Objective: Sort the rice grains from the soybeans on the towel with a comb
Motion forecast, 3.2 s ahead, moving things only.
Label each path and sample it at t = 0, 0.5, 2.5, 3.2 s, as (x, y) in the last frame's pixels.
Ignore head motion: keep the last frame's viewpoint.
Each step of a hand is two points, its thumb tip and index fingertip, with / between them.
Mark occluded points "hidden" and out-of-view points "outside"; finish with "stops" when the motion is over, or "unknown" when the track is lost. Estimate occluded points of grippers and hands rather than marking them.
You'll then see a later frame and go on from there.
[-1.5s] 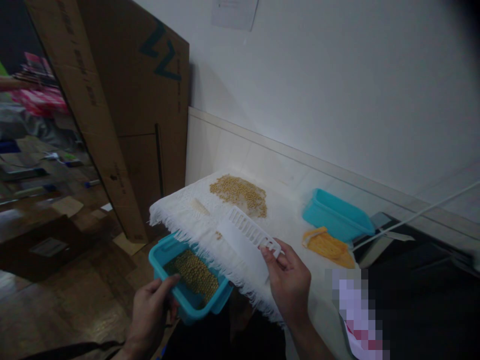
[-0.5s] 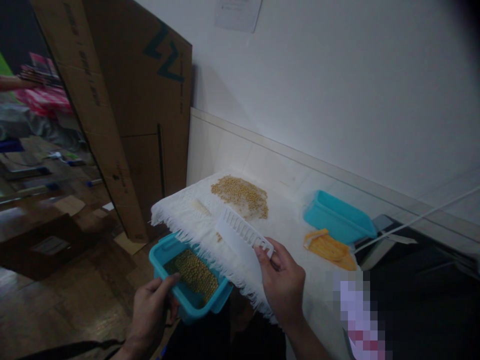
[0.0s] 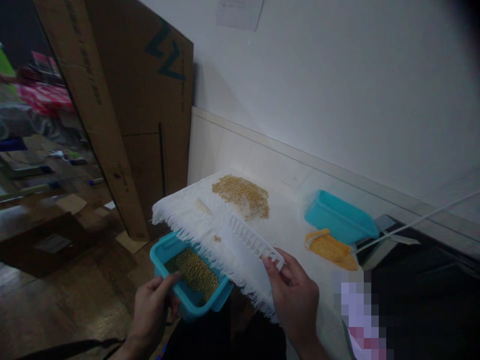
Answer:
white plastic comb: (247, 246) (246, 250) (251, 209) (249, 207)
right hand: (267, 261)/(269, 251) (265, 268)/(266, 257) (268, 209)/(270, 206) (263, 207)/(267, 203)

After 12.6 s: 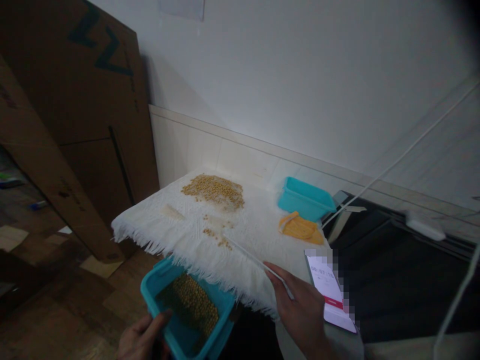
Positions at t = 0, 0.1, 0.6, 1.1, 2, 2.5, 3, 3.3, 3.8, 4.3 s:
white plastic comb: (259, 264) (259, 267) (274, 261) (260, 272) (262, 260) (259, 261) (254, 264) (254, 262) (251, 263) (244, 263)
teal plastic tub with soybeans: (188, 306) (188, 307) (187, 308) (185, 308) (180, 305) (180, 304) (179, 304) (178, 304) (180, 304) (173, 302)
left hand: (172, 309)/(166, 339) (172, 309)/(167, 339) (172, 308)/(165, 340) (169, 305)/(163, 335) (163, 302)/(158, 334) (165, 302)/(158, 332) (163, 300)/(157, 334) (162, 301)/(157, 334) (164, 304)/(161, 329) (157, 307)/(154, 330)
right hand: (274, 277)/(264, 267) (275, 280)/(265, 270) (294, 271)/(302, 259) (280, 274)/(284, 261) (280, 265)/(287, 251) (278, 265)/(284, 250) (273, 266)/(278, 251) (274, 264)/(280, 249) (269, 264)/(274, 249) (264, 263)/(267, 249)

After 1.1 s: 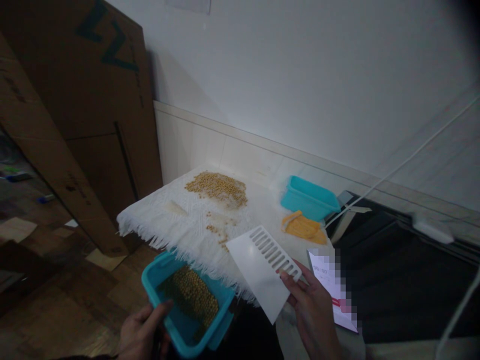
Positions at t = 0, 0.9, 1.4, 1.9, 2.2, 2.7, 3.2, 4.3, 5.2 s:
white plastic comb: (263, 269) (265, 257) (262, 258) (257, 261) (257, 259) (254, 260) (248, 260) (234, 264) (256, 253)
teal plastic tub with soybeans: (188, 301) (184, 298) (183, 298) (183, 297) (182, 297) (183, 298) (177, 295) (178, 292) (177, 296)
left hand: (173, 298)/(167, 326) (168, 294)/(162, 325) (169, 295)/(162, 323) (168, 293)/(161, 326) (167, 293)/(162, 325) (168, 296)/(165, 321) (161, 300)/(159, 322) (163, 294)/(160, 317) (161, 294)/(157, 318)
right hand: (283, 272)/(287, 259) (284, 263)/(290, 249) (281, 263)/(287, 248) (276, 263)/(282, 249) (277, 261)/(283, 247) (273, 261)/(277, 246) (267, 260)/(271, 247) (255, 264)/(258, 251) (274, 256)/(280, 244)

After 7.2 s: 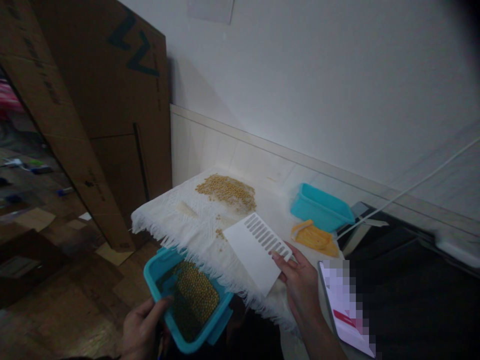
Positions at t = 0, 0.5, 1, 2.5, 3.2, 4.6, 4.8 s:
white plastic comb: (257, 249) (256, 251) (255, 251) (244, 241) (246, 252) (234, 254) (234, 254)
teal plastic tub with soybeans: (188, 297) (188, 297) (189, 297) (184, 293) (183, 293) (178, 287) (177, 287)
left hand: (174, 294)/(169, 319) (175, 294)/(171, 317) (174, 295)/(170, 319) (168, 292)/(164, 314) (168, 291)/(164, 312) (162, 286)/(158, 311) (161, 286)/(158, 311)
right hand: (276, 254)/(280, 242) (275, 254)/(279, 243) (273, 255)/(277, 243) (260, 242)/(268, 232) (264, 253)/(269, 242) (251, 253)/(258, 243) (253, 253)/(259, 243)

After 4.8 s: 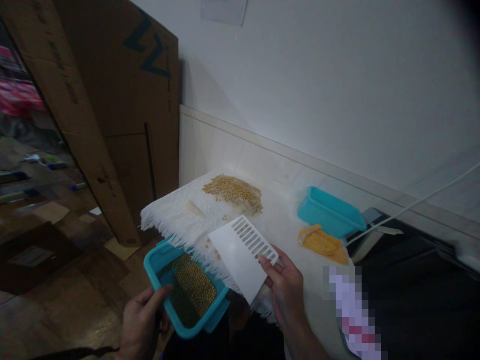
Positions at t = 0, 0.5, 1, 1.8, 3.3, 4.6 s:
white plastic comb: (243, 256) (256, 246) (255, 245) (253, 253) (247, 247) (250, 225)
right hand: (263, 257)/(268, 246) (273, 252)/(279, 240) (273, 248)/(279, 238) (272, 256)/(276, 244) (264, 249)/(271, 239) (262, 225)/(270, 218)

